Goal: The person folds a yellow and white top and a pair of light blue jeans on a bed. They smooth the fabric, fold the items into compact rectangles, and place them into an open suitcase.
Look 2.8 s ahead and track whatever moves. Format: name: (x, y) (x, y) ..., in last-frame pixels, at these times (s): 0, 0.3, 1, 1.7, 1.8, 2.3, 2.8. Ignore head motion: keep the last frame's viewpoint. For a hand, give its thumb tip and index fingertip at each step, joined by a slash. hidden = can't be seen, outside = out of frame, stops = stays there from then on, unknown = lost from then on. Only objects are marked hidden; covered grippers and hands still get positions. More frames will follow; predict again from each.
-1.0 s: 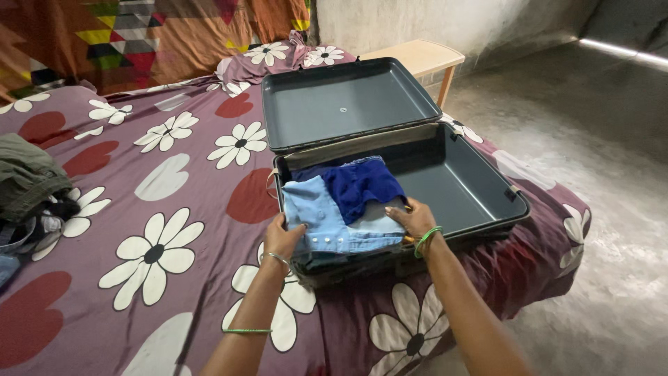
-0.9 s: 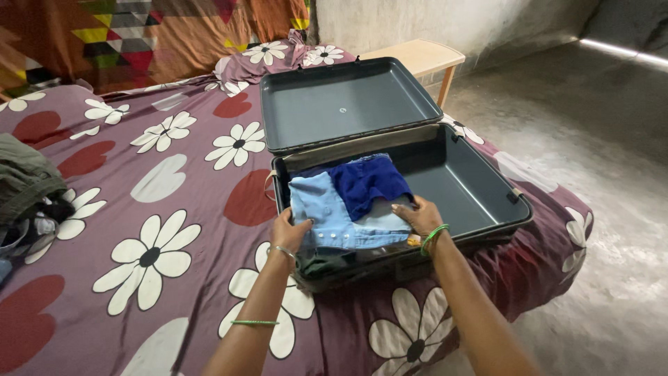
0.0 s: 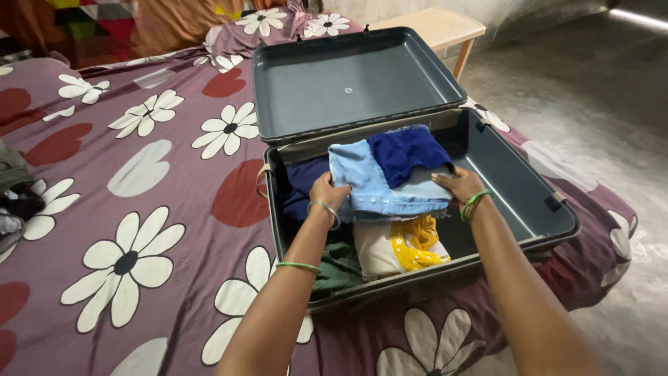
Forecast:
left hand: (349, 188)/(342, 178) (352, 186)/(344, 173) (348, 193)/(339, 182) (382, 214)/(377, 193) (381, 216)/(376, 194) (378, 220)/(375, 199) (374, 221)/(365, 197)
right hand: (433, 177)/(438, 172) (433, 177)/(436, 172) (423, 179)/(438, 177) (392, 212)/(388, 194) (392, 213)/(387, 196) (389, 218)/(385, 201) (378, 217)/(371, 197)

